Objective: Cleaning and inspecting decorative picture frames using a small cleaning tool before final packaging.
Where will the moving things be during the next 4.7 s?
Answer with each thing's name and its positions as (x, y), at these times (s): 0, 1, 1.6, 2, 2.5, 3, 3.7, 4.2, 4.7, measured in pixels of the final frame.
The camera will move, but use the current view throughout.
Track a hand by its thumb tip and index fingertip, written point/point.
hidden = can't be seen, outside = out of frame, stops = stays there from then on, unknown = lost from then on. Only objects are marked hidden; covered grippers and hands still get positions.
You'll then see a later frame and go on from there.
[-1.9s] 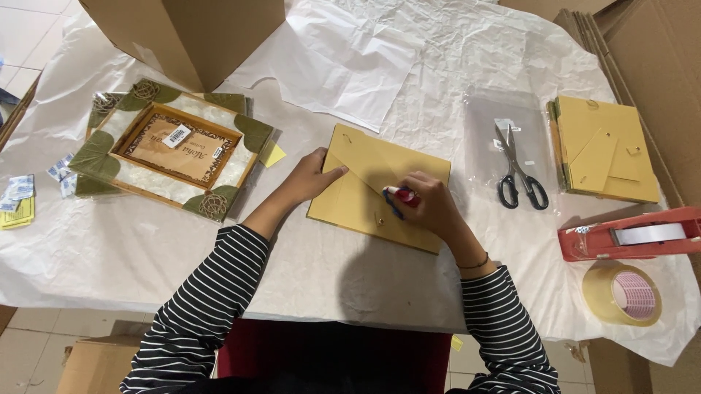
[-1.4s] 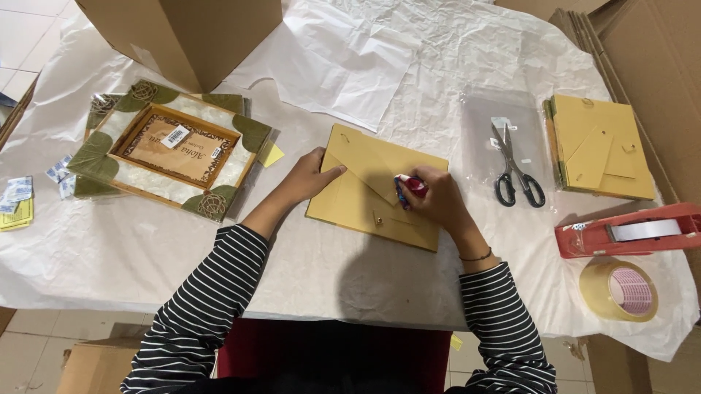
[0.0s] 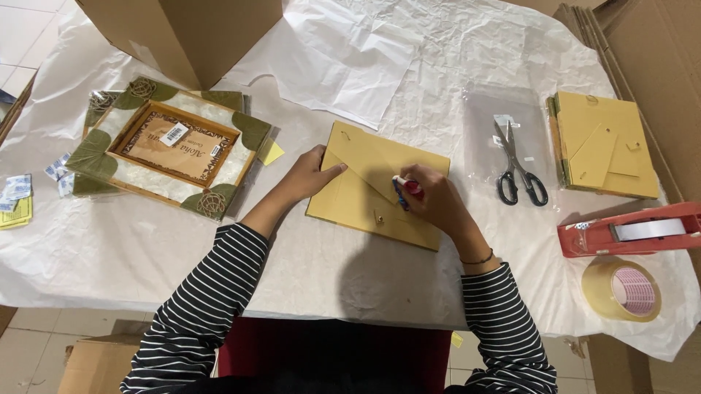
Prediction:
decorative picture frame with yellow back: (378, 186) (378, 186) (378, 186) (378, 186) (378, 186) (379, 185) (380, 180) (392, 175) (408, 185)
small red, white and blue cleaning cloth: (407, 189) (418, 197) (417, 195) (417, 198) (416, 199) (414, 202) (441, 163) (483, 162) (491, 227)
left hand: (345, 165)/(334, 158) (345, 163)/(334, 158) (344, 164)/(334, 158) (345, 163)/(334, 158) (344, 164)/(334, 157) (345, 164)/(335, 158) (343, 160)/(335, 129) (349, 160)/(347, 135) (352, 180)/(348, 163)
right hand: (398, 193)/(400, 179) (410, 206)/(409, 195) (408, 199)/(410, 190) (407, 207)/(407, 196) (406, 206)/(401, 198) (405, 209)/(399, 200) (431, 162)/(431, 148) (471, 148)/(471, 152) (483, 201)/(490, 200)

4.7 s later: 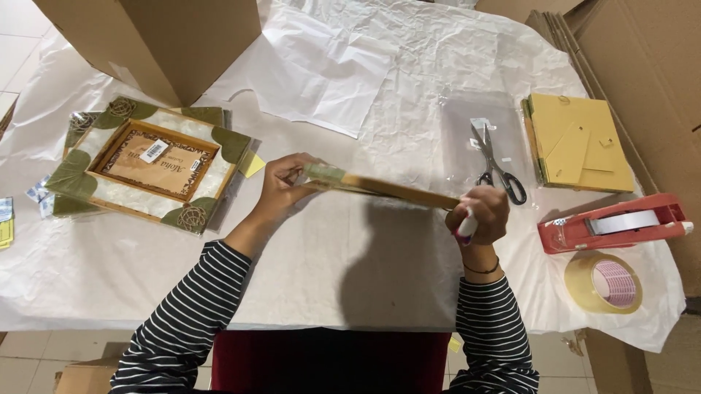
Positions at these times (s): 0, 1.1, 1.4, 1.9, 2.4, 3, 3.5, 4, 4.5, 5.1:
decorative picture frame with yellow back: (383, 189) (370, 178) stops
small red, white and blue cleaning cloth: (466, 227) (419, 183) (405, 190) (360, 223) (348, 227) (391, 189) (372, 192) (359, 190) (343, 191) (381, 178)
left hand: (329, 187)/(324, 171) (319, 183)/(320, 168) (308, 183)/(321, 163) (308, 169)/(316, 159) (315, 171)/(317, 152) stops
right hand: (456, 202)/(463, 200) (407, 183)/(408, 181) (400, 193)/(404, 181) (355, 228)/(354, 220) (351, 233)/(347, 223) (390, 198)/(388, 187) (378, 202)/(376, 201) (365, 195)/(359, 193) (340, 189)/(345, 185) (388, 179)/(387, 179)

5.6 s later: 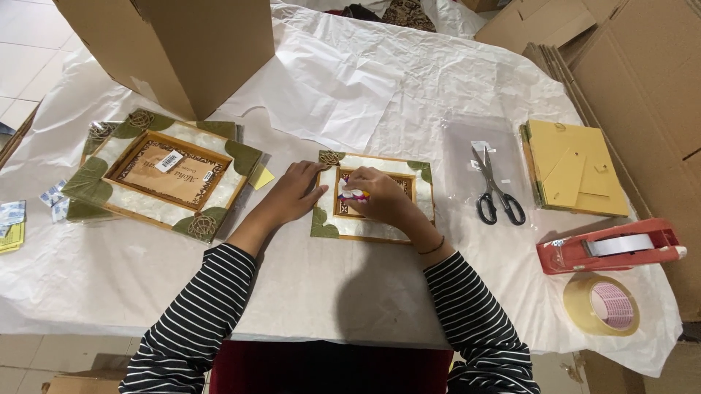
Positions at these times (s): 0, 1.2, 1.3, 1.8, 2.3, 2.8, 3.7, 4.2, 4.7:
small red, white and blue cleaning cloth: (352, 195) (406, 193) (405, 204) (378, 215) (345, 204) (357, 177) (401, 208) (388, 210) (380, 186)
right hand: (348, 201)/(344, 190) (412, 198)/(407, 196) (410, 208)/(406, 204) (384, 218)/(380, 215) (351, 197)/(350, 198) (360, 177)/(361, 180) (405, 211)/(398, 209) (392, 208)/(385, 206) (383, 190)/(380, 184)

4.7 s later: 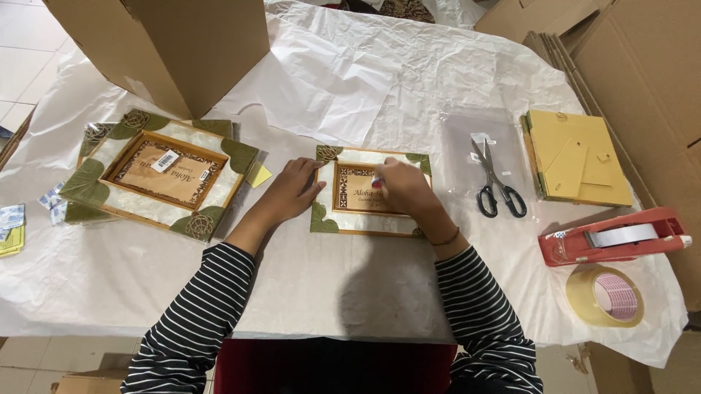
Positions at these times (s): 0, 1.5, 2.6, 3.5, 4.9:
small red, white and blue cleaning cloth: (378, 182) (358, 174) (348, 203) (402, 204) (383, 176)
right hand: (381, 185)/(378, 179) (360, 177)/(359, 170) (350, 206)/(343, 201) (406, 204)/(400, 205) (380, 183)/(383, 180)

